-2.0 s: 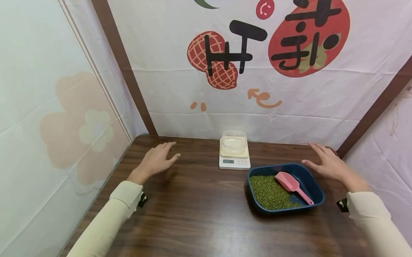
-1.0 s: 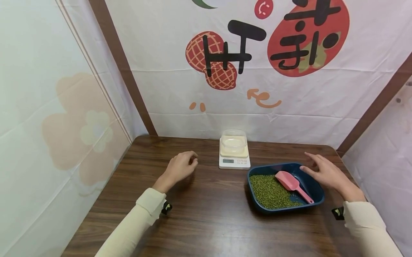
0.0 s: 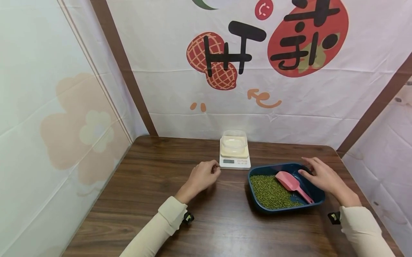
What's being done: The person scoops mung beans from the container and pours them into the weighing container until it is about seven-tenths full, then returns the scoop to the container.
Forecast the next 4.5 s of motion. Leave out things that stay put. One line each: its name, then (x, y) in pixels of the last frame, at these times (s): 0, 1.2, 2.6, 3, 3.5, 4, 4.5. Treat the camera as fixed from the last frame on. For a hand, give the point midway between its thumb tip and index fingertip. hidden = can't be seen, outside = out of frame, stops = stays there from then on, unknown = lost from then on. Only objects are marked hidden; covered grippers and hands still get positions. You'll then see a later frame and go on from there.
blue plastic tub of mung beans: (286, 188) (286, 188) (285, 188) (285, 189) (282, 189) (279, 189) (274, 189)
left hand: (211, 169) (234, 178) (245, 191) (244, 191) (241, 191) (238, 189) (235, 188)
right hand: (291, 165) (296, 169) (298, 171) (298, 172) (297, 173) (294, 174) (291, 175)

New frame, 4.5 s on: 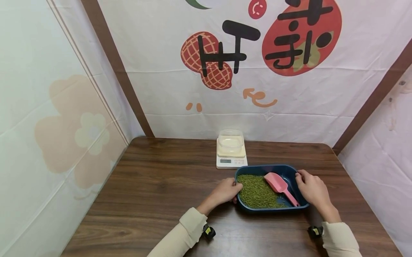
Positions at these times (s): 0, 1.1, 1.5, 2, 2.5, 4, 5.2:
blue plastic tub of mung beans: (271, 188) (255, 189) (251, 189) (245, 189) (240, 190) (231, 192) (231, 192)
pink plastic scoop: (279, 185) (279, 185) (279, 185) (279, 185) (279, 185) (279, 185) (239, 192)
left hand: (232, 188) (217, 187) (213, 187) (207, 186) (203, 185) (193, 188) (191, 183)
right hand: (288, 174) (276, 177) (271, 177) (266, 177) (263, 177) (253, 181) (242, 201)

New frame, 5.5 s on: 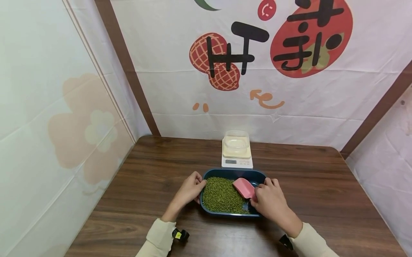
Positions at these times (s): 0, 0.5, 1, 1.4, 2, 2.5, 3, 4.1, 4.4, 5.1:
pink plastic scoop: (247, 190) (245, 190) (245, 187) (247, 186) (248, 181) (257, 180) (264, 180) (261, 183) (258, 182) (247, 179)
right hand: (247, 200) (248, 195) (248, 190) (249, 187) (252, 182) (262, 182) (264, 181) (258, 185) (255, 184) (248, 182)

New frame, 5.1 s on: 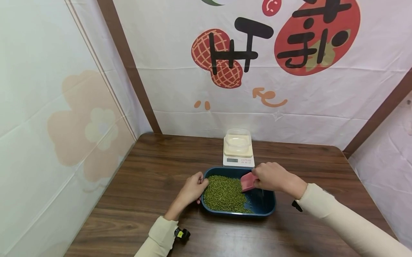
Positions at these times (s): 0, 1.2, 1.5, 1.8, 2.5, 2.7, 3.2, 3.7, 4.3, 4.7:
pink plastic scoop: (251, 180) (240, 180) (237, 177) (235, 176) (232, 181) (230, 181) (227, 181) stops
right hand: (250, 181) (237, 182) (235, 179) (233, 178) (231, 183) (228, 183) (224, 183) (221, 185) stops

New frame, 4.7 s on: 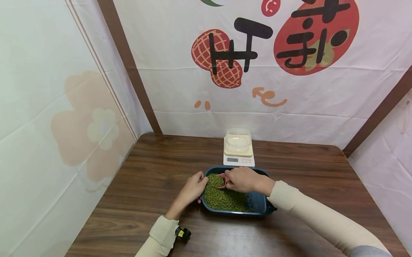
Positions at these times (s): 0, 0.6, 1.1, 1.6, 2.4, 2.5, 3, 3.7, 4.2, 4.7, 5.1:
pink plastic scoop: (224, 181) (224, 181) (223, 180) (224, 179) (229, 175) (230, 175) (234, 173) (238, 166) (240, 159) (241, 154) (241, 149)
right hand: (219, 182) (220, 182) (222, 181) (224, 181) (231, 179) (232, 178) (237, 176) (240, 169) (242, 163) (242, 158) (241, 154)

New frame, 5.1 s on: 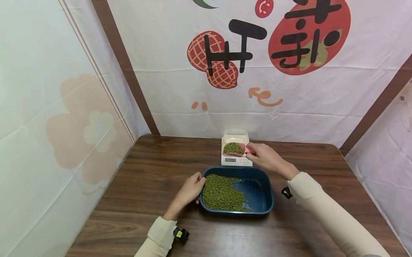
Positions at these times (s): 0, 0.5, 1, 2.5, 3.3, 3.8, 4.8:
pink plastic scoop: (238, 149) (241, 144) (244, 138) (249, 138) stops
right hand: (238, 154) (243, 149) (245, 144) (249, 142) stops

